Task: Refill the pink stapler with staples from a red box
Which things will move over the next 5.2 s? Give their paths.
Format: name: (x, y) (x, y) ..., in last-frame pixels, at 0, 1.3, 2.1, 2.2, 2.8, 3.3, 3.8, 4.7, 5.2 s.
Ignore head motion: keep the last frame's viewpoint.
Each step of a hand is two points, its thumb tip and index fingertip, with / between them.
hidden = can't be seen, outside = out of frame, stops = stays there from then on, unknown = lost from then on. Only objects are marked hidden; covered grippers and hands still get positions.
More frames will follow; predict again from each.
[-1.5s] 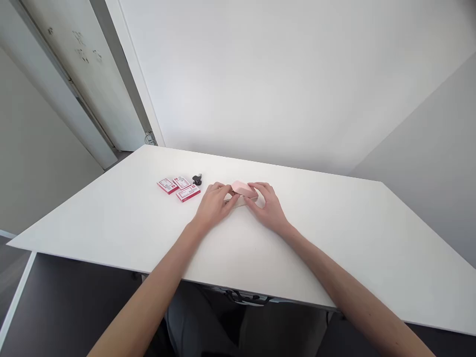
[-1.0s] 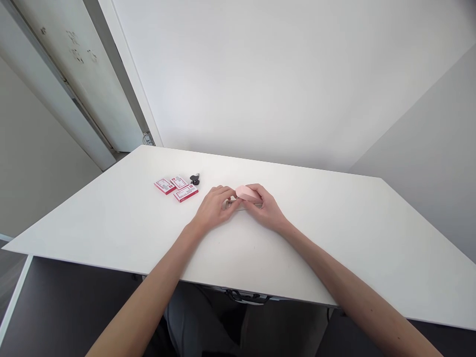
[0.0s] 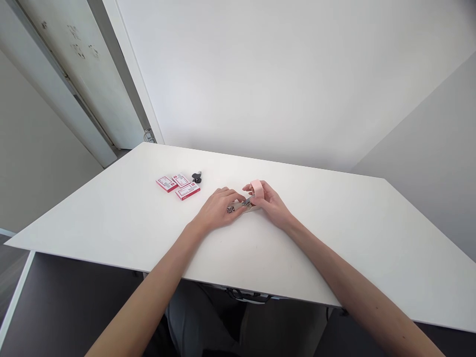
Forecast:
red and white staple box: (187, 190) (187, 190) (187, 190) (187, 190) (189, 193) (191, 193) (201, 206) (217, 217) (221, 217)
left hand: (246, 208)/(246, 205) (239, 201)/(238, 192) (237, 195)/(232, 183) (219, 186)/(219, 179) (189, 206)/(186, 194) (195, 205)/(200, 193) (202, 211)/(203, 201) (217, 224)/(215, 209) (219, 225)/(219, 209)
right hand: (251, 198)/(248, 190) (282, 182)/(282, 180) (277, 186)/(273, 185) (275, 188)/(271, 187) (262, 205)/(258, 210) (252, 221)/(246, 226) (251, 222)/(245, 226) (242, 219)/(232, 210) (236, 217)/(231, 215)

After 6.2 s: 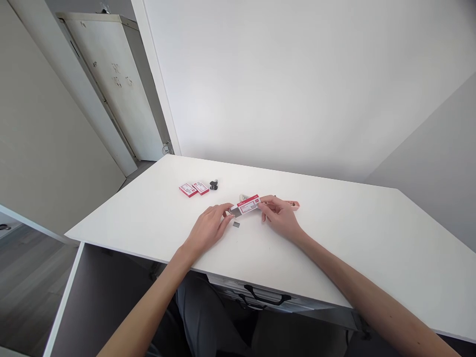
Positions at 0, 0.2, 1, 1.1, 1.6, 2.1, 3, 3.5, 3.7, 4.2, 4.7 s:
red and white staple box: (248, 204) (246, 208) (230, 207) (217, 201) (204, 195) stops
small strip of metal staples: (237, 224) (237, 224) (237, 224) (237, 224) (237, 224) (236, 224) (244, 221) (243, 220) (241, 219) (241, 220) (264, 192)
left hand: (233, 216)/(233, 208) (232, 217)/(231, 212) (229, 211)/(224, 211) (217, 203)/(214, 202) (216, 210)/(217, 203) (220, 211)/(222, 205) (229, 215)/(231, 213) (241, 223)/(241, 221) (239, 220)/(239, 220) (240, 221)/(238, 222) (239, 220)/(246, 199)
right hand: (259, 204)/(257, 205) (257, 207)/(256, 207) (252, 217)/(247, 207) (253, 215)/(249, 206) (252, 222)/(247, 221) (247, 237)/(235, 231) (250, 222)/(248, 221) (246, 221)/(245, 219) (246, 222)/(245, 217) (244, 223)/(244, 223) (266, 196)/(267, 194)

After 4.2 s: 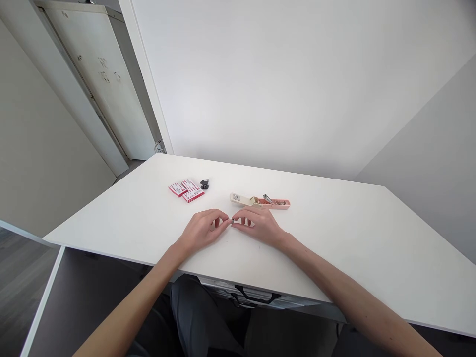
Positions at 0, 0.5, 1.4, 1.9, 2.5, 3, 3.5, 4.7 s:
pink stapler: (260, 202) (260, 202) (253, 203) (254, 203) (256, 202) (256, 199) (247, 205) (250, 205)
red and white staple box: (193, 194) (193, 194) (193, 194) (193, 194) (193, 194) (193, 194) (193, 194) (228, 210)
small strip of metal staples: (231, 221) (254, 192) (264, 196) hidden hidden hidden hidden hidden
left hand: (229, 222)/(228, 223) (229, 221)/(235, 199) (226, 221)/(232, 204) (227, 221)/(231, 204) (226, 220)/(230, 204) (226, 222)/(232, 206) (226, 225)/(236, 210) (223, 218)/(227, 207)
right hand: (234, 224)/(234, 223) (256, 196)/(257, 194) (267, 198)/(268, 199) (268, 199)/(266, 198) (280, 182)/(277, 190) (268, 189)/(264, 183) (246, 207)/(242, 196) (253, 198)/(251, 188)

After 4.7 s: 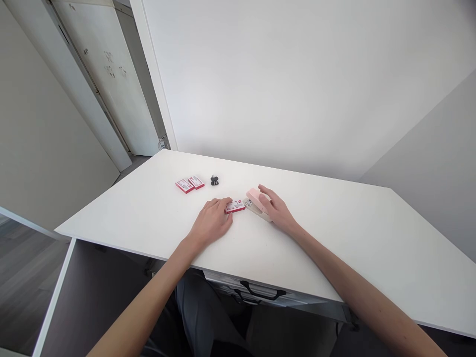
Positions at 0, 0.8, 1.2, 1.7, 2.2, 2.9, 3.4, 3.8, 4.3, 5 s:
red and white staple box: (235, 206) (237, 205) (244, 214) stops
red and white staple box: (184, 184) (184, 184) (184, 184) (184, 184) (185, 184) hidden hidden (217, 204) (221, 204) hidden
red and white staple box: (196, 181) (196, 181) (196, 181) (196, 181) (208, 190) (211, 190) (222, 198) (227, 198) (230, 196) (232, 207)
left hand: (230, 214)/(234, 203) (235, 221)/(239, 208) (236, 226)/(248, 214) (218, 202)/(217, 190) (211, 197)/(210, 189) (218, 196)/(209, 182) (227, 203)/(223, 193) (229, 205)/(224, 191) (234, 202)/(227, 188) (250, 218)/(242, 187)
right hand: (261, 195)/(257, 186) (254, 202)/(254, 188) (258, 201)/(254, 187) (267, 191)/(262, 190) (266, 192)/(262, 192) stops

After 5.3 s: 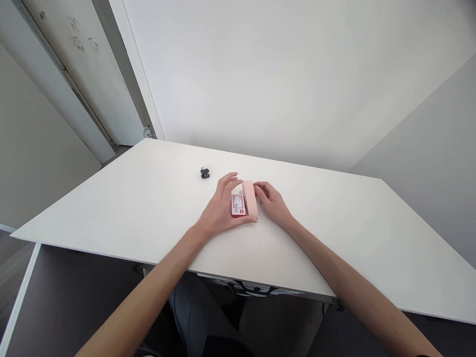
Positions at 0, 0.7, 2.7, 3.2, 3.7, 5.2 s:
pink stapler: (250, 200) (250, 200) (246, 193) (292, 199) (338, 205) (343, 208)
red and white staple box: (238, 204) (237, 204) hidden hidden hidden (328, 205)
black binder clips: (205, 173) (205, 173) hidden hidden hidden (324, 195)
left hand: (256, 219)/(244, 183) (216, 188)/(214, 177) (180, 210)/(179, 198) stops
right hand: (256, 187)/(252, 188) (256, 186)/(253, 190) (204, 215)/(203, 201) unknown

